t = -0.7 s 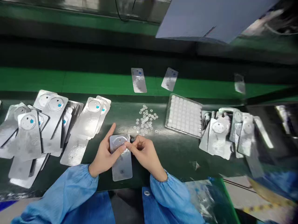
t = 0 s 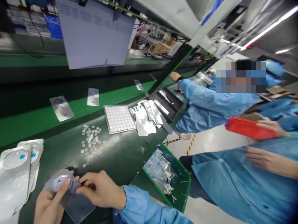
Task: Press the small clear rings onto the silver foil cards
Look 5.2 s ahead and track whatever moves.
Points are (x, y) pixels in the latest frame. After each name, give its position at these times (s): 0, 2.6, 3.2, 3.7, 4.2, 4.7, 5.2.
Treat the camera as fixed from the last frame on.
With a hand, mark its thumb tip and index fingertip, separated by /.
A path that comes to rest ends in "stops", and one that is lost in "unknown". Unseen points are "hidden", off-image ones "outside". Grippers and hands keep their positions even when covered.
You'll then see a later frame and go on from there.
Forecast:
silver foil card: (71, 195) (90, 116) (11, 125) stops
silver foil card: (13, 177) (33, 173) (50, 194) (62, 201) (66, 203) (66, 201) (66, 200)
left hand: (70, 179)/(66, 172) (37, 166)/(35, 162) (30, 181)/(39, 168) (59, 178)/(60, 165) (49, 186)/(60, 168) (61, 183)/(61, 164) (63, 178)/(63, 164)
right hand: (72, 194)/(77, 190) (97, 108)/(99, 110) (38, 208)/(66, 192) (61, 179)/(48, 184) (60, 184)/(57, 185) (65, 179)/(53, 181) (69, 179)/(59, 182)

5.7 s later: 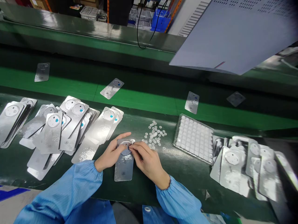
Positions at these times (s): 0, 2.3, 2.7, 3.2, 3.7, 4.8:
silver foil card: (112, 88) hidden (142, 148) (134, 153) (131, 154) (134, 154)
silver foil card: (124, 161) hidden (272, 163) stops
small blue film dot: hidden (171, 151) (159, 151) (144, 151) (135, 147) (138, 148)
right hand: (132, 149)/(128, 148) (175, 160)/(172, 154) (134, 150)/(126, 155) (150, 157)/(143, 151) (140, 151)/(134, 145) (179, 162)/(176, 164)

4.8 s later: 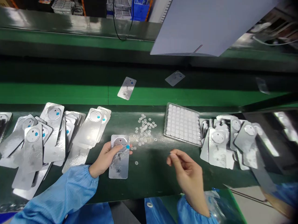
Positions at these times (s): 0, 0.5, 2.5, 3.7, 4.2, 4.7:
silver foil card: (119, 157) (122, 158) (103, 164) hidden (95, 150) (112, 158)
small blue film dot: (128, 147) (130, 148) (115, 146) hidden (104, 145) (122, 150)
left hand: (125, 145)/(129, 145) (128, 148)/(128, 150) (102, 147)/(116, 135) unknown
right hand: (168, 153)/(166, 154) (131, 149)/(130, 146) (245, 153)/(242, 157) (252, 180)/(239, 181) (240, 199)/(242, 197) (220, 180)/(214, 180)

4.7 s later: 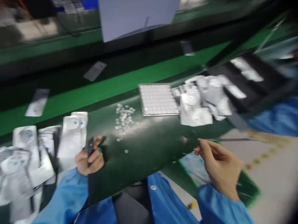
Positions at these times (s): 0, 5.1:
silver foil card: (91, 162) (103, 157)
left hand: (83, 157)/(96, 141) outside
right hand: (191, 139)/(189, 141) (131, 185)/(129, 179)

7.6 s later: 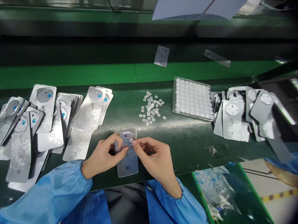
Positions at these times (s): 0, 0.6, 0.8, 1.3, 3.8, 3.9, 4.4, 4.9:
silver foil card: (127, 153) (128, 154) (128, 153) (131, 151) (31, 56) stops
silver foil card: (162, 56) (162, 56) (162, 56) (162, 56) (114, 114) (115, 131) (121, 144) (126, 153)
left hand: (127, 149)/(119, 151) (127, 152)/(115, 151) (128, 149)/(123, 137) (130, 147)/(133, 141) (139, 108)/(129, 107) (131, 134)/(126, 126) (126, 137)/(124, 124) (117, 137)/(125, 129)
right hand: (133, 142)/(132, 147) (130, 142)/(136, 143) (130, 141)/(131, 143) (134, 139)/(133, 140) (152, 136)/(135, 134) (140, 140)/(130, 149) (136, 147)/(130, 143) (127, 142)/(120, 138)

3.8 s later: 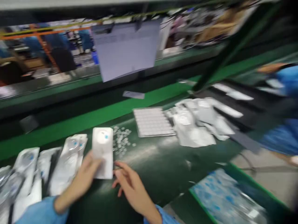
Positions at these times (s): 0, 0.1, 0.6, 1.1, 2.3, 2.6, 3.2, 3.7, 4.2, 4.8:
silver foil card: (102, 153) (95, 177) (84, 204) (80, 214) (85, 207) (81, 211) (89, 199) (81, 203) (84, 207) (81, 206)
small clear ring: hidden hidden hidden hidden hidden (117, 171) (108, 180) (99, 188) stops
left hand: (99, 152)/(98, 150) (99, 178)/(100, 169) (95, 182)/(97, 167) (90, 184)/(99, 172) (88, 176)/(98, 167) (85, 179)/(96, 167) (92, 177)/(86, 163) (102, 192)/(102, 184) (103, 196)/(103, 174) (98, 199)/(83, 166)
right hand: (114, 174)/(108, 175) (103, 183)/(103, 195) (104, 191)/(102, 187) (99, 187)/(91, 185) (155, 171)/(151, 163) (119, 177)/(115, 174) (128, 214)/(123, 216) (98, 187)/(101, 195) (98, 192)/(102, 197) (97, 191)/(111, 202)

